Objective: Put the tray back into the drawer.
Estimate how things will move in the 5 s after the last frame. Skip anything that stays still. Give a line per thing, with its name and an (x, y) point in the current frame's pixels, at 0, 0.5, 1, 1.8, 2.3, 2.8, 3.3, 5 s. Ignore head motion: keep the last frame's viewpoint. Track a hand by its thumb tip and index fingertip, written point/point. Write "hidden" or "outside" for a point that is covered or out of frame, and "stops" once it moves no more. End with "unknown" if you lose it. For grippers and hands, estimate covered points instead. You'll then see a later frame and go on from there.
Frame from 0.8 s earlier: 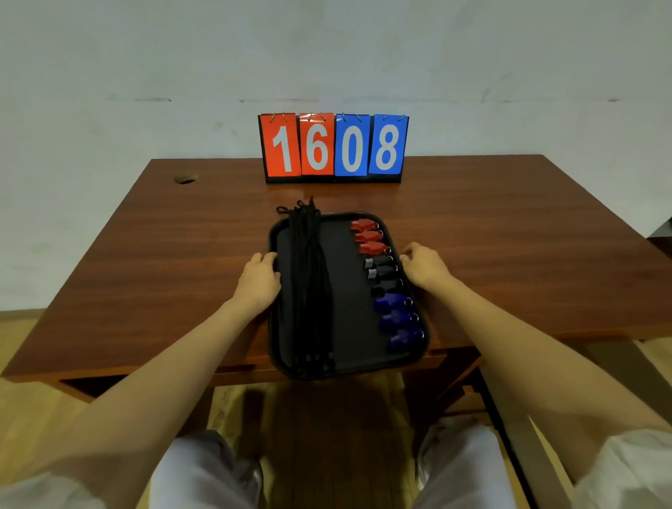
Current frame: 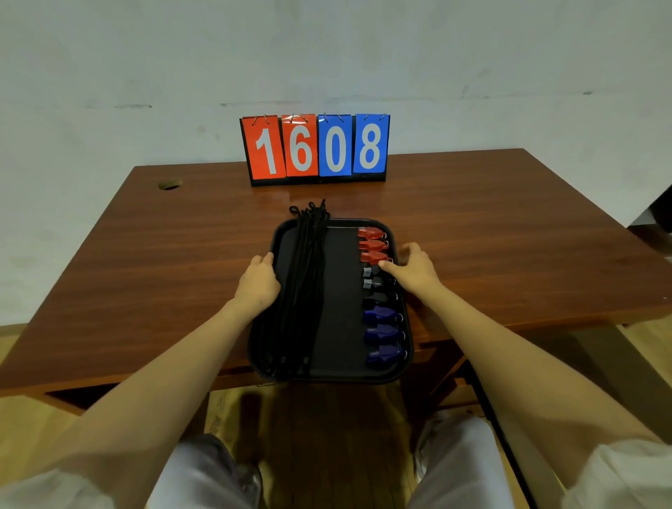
black tray with whistles and lanyards: (332, 296) (339, 298) (419, 324) (661, 475) outside outside (648, 477) (578, 419)
left hand: (267, 276)/(266, 250) (269, 281)/(270, 254) (347, 307)/(347, 277) (572, 439)/(560, 388) outside/(615, 474) (610, 496)/(580, 439) (589, 460)/(557, 413) (549, 415)/(523, 396)
right hand: (380, 261)/(401, 248) (406, 263)/(405, 267) (486, 300)/(476, 293) outside outside outside outside (639, 381)/(631, 380)

